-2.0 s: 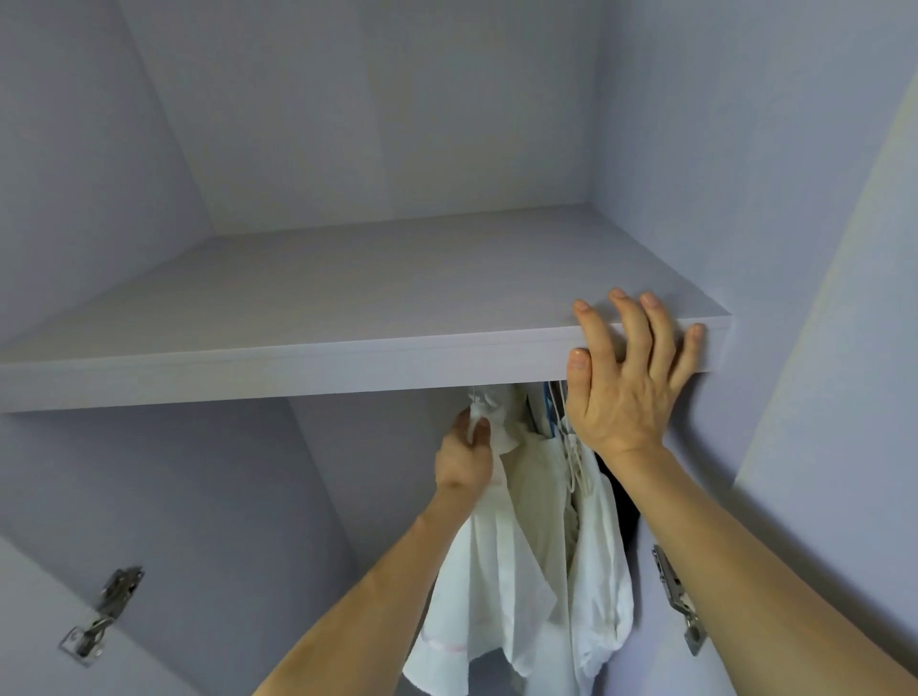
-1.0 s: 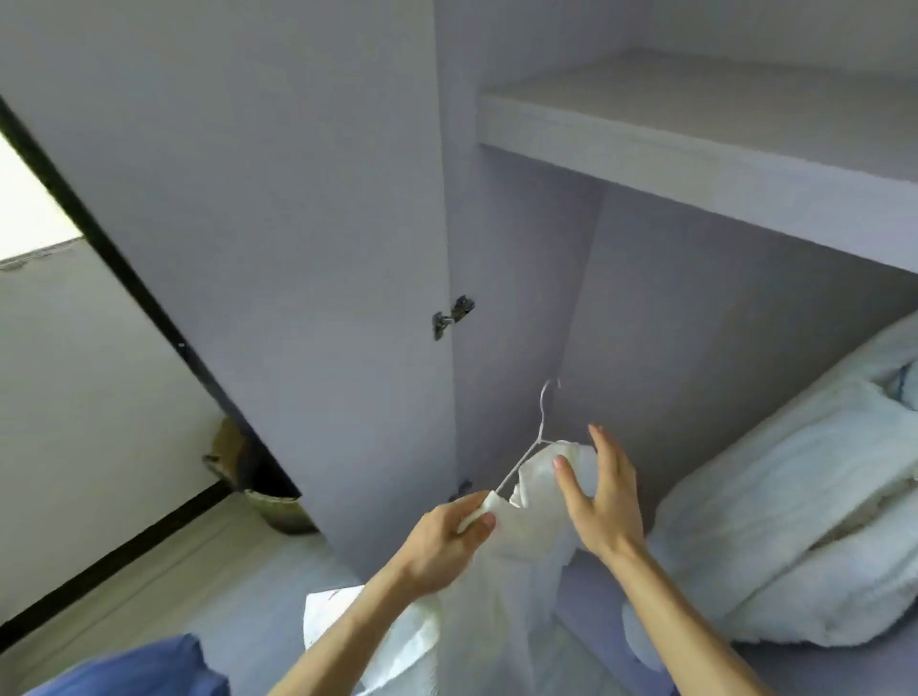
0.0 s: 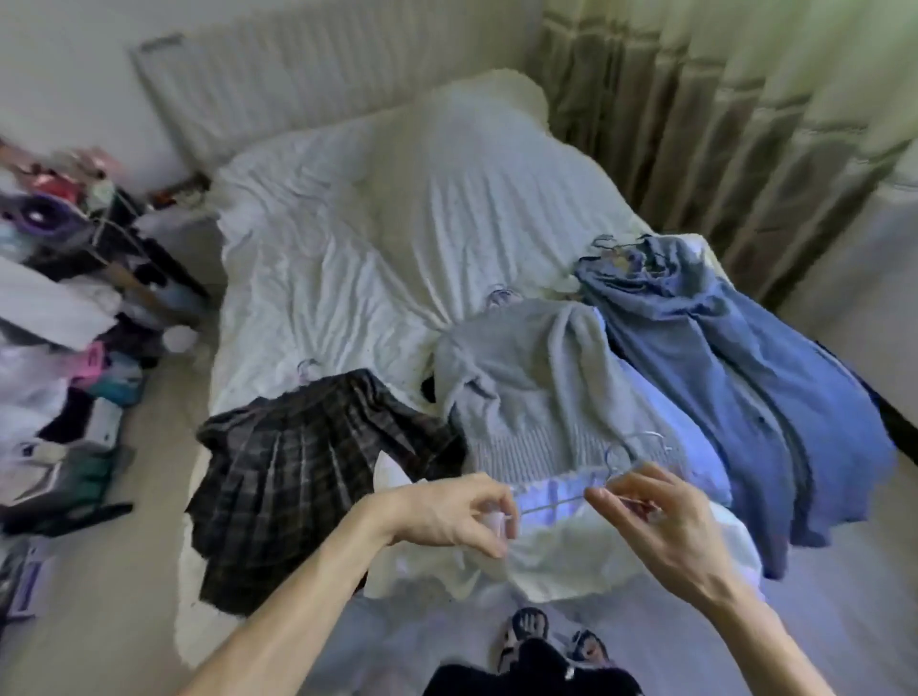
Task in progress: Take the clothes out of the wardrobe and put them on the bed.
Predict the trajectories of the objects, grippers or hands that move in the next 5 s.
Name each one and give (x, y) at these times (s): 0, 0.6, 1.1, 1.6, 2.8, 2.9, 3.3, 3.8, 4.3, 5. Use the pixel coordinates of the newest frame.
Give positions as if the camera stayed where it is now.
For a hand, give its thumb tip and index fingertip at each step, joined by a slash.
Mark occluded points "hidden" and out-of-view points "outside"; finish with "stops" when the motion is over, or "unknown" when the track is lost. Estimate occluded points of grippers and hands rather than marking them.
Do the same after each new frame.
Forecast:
white pleated skirt on hanger: (552, 560) (303, 645) (279, 499) (301, 445) (303, 456) stops
left hand: (503, 553)/(511, 540) (215, 588)/(239, 562) (193, 410)/(203, 400) (248, 358)/(255, 363) (310, 465)/(313, 463) (331, 465)/(335, 462) (514, 433)/(519, 422) outside unknown
right hand: (592, 496)/(597, 513) (408, 519)/(400, 479) (359, 414)/(371, 427) (354, 373)/(356, 379) (374, 438)/(382, 426) (407, 441)/(410, 428) (642, 508)/(647, 474) outside unknown

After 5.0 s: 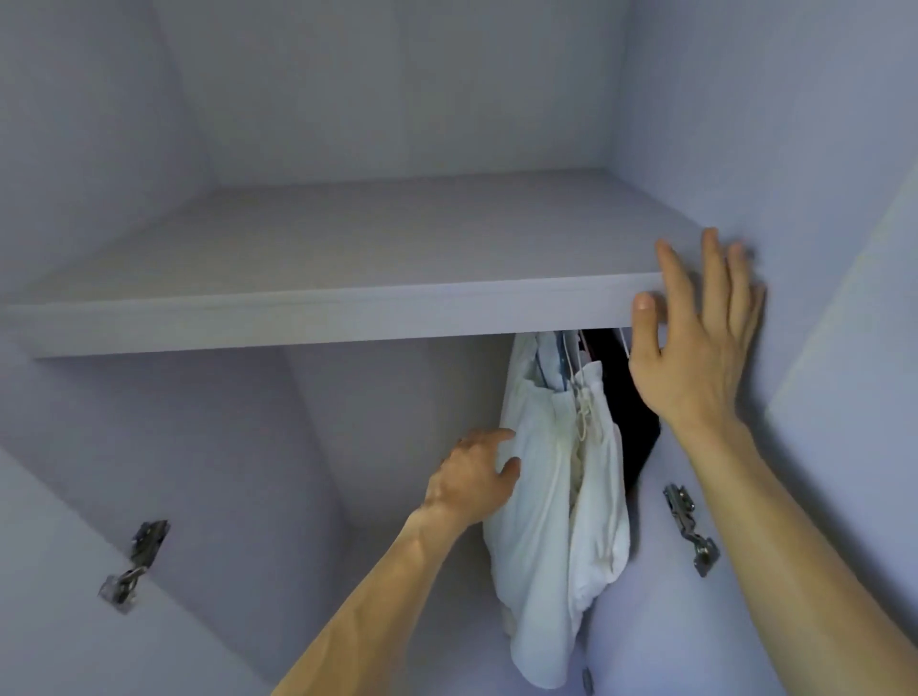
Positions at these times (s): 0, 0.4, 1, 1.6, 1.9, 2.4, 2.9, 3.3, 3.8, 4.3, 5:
long white skirt on blue hanger: (534, 517) (534, 517) (525, 509) (525, 486) (530, 479) (530, 514) (404, 687) outside hidden hidden hidden
left hand: (514, 458)/(509, 428) (574, 406)/(555, 383) (534, 389)/(527, 372) (545, 394)/(548, 346) (535, 391)/(548, 341) (541, 421)/(547, 372) (351, 641)/(354, 663) outside unknown
right hand: (652, 294)/(667, 247) (647, 289)/(653, 251) (649, 286)/(653, 255) (648, 285)/(651, 258) (650, 282)/(652, 260) (646, 292)/(659, 256) (399, 554)/(401, 511) outside unknown

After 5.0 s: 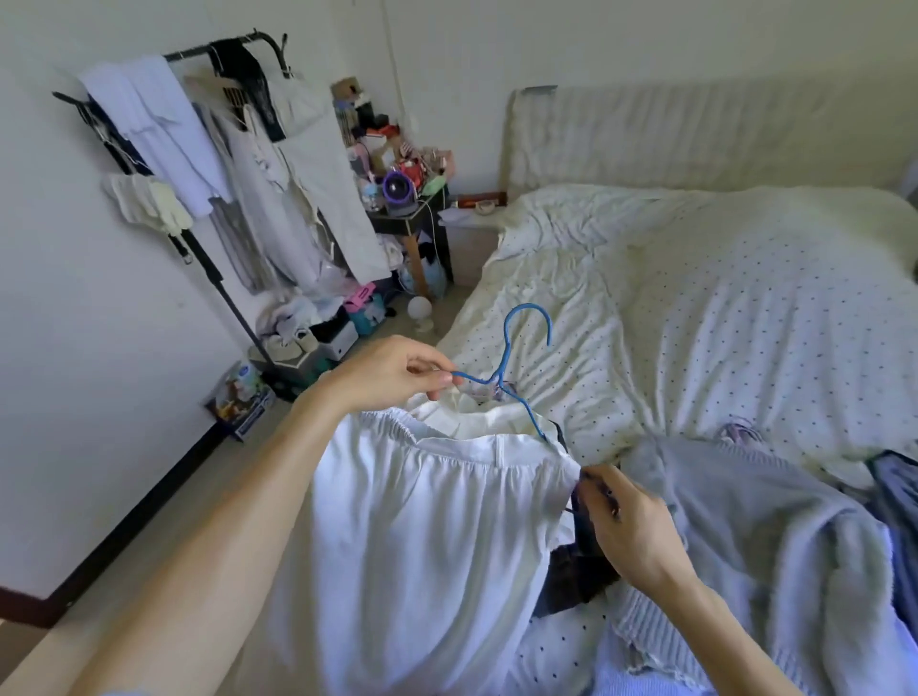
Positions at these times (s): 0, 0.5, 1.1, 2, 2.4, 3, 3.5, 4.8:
long white skirt on blue hanger: (416, 560) (450, 396) (465, 437) (468, 427) (468, 427) hidden hidden hidden
left hand: (452, 377)/(461, 380) (469, 329)/(472, 333) (473, 385)/(476, 390) (494, 418)/(503, 406) (714, 534)/(735, 512) unknown
right hand: (587, 486)/(578, 484) (549, 380)/(547, 379) (508, 437)/(531, 423) (553, 443)/(559, 434) (872, 667)/(879, 628) unknown

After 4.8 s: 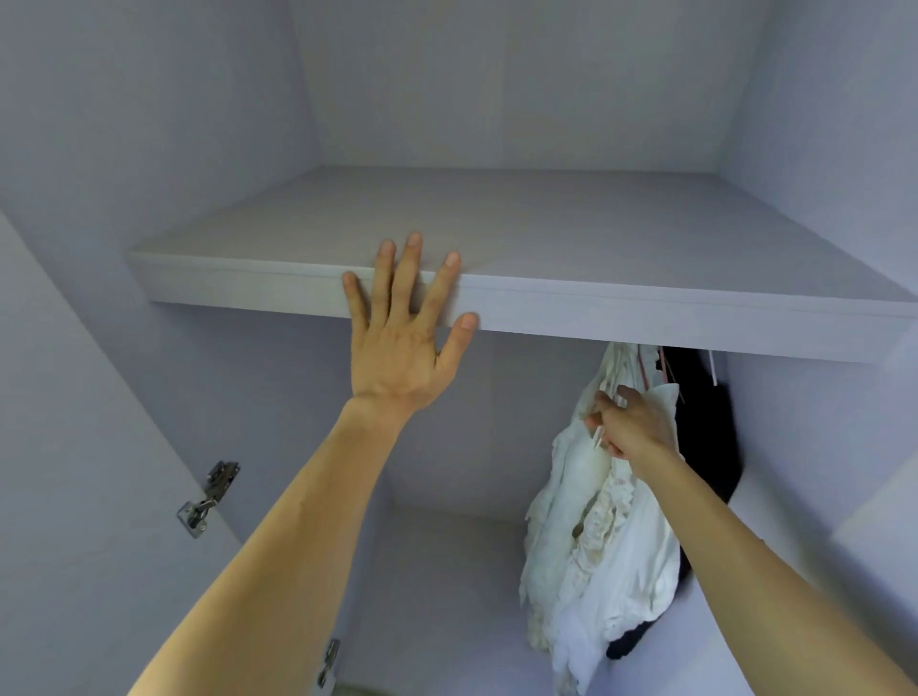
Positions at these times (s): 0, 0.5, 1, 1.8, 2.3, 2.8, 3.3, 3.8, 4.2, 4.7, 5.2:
cream thin-strap dress on white hanger: (562, 517) (543, 500) (480, 607) outside outside outside outside (327, 623) (360, 591) outside hidden
left hand: (464, 315)/(445, 249) (466, 318)/(448, 252) (421, 351)/(414, 279) (341, 266)/(365, 284) (93, 357)/(81, 335) outside outside (440, 626)/(314, 532) (360, 616)/(365, 607) outside unknown
right hand: (601, 394)/(611, 387) (577, 390)/(571, 379) (527, 517)/(507, 503) (435, 390)/(425, 431) (159, 506)/(162, 552) (15, 379)/(24, 299) (202, 245)/(224, 275) (392, 154)/(395, 202) (518, 252)/(511, 280) (268, 626)/(281, 643) outside

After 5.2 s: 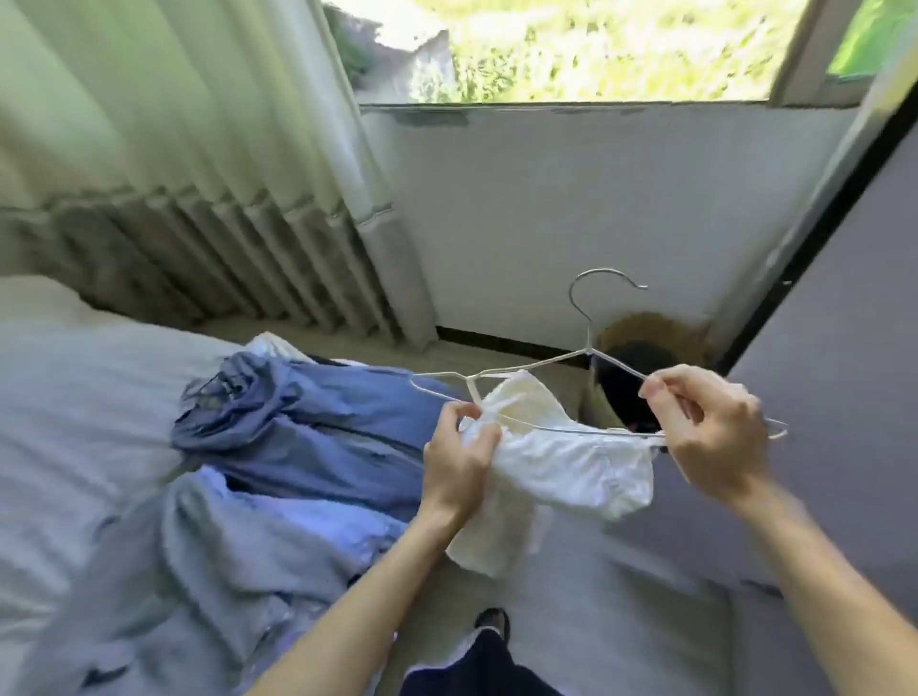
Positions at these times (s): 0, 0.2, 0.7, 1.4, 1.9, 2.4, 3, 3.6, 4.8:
cream thin-strap dress on white hanger: (538, 459) (408, 529) outside outside outside outside outside outside hidden
left hand: (492, 427)/(487, 421) (353, 503)/(352, 489) outside unknown
right hand: (653, 383)/(643, 399) (485, 394)/(485, 403) outside outside outside outside outside outside outside

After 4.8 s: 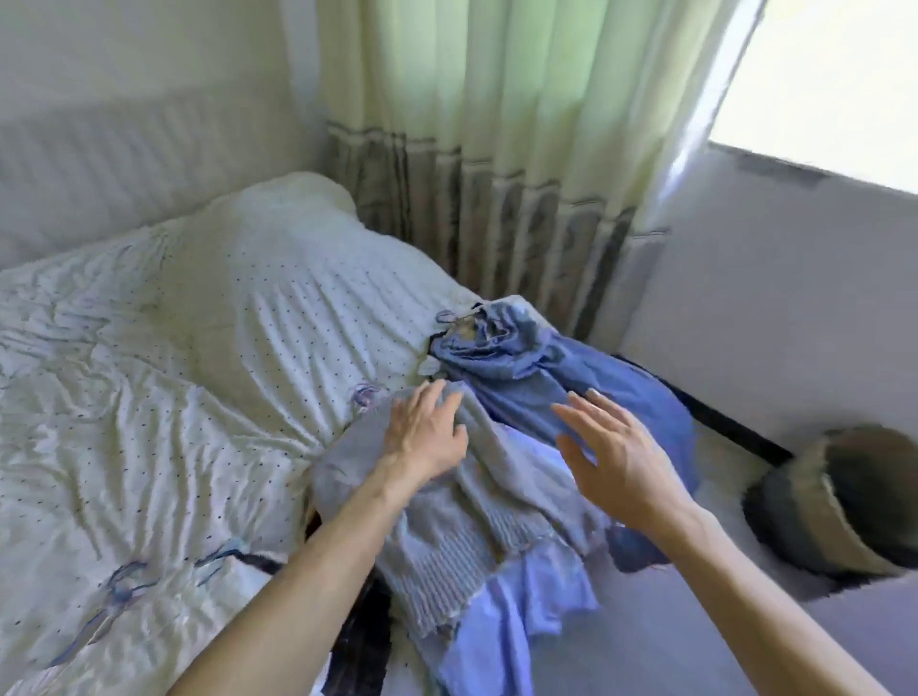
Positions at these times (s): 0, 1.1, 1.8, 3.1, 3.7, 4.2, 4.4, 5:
white ruffled top on wire hanger: hidden hidden hidden outside outside outside outside (787, 459)

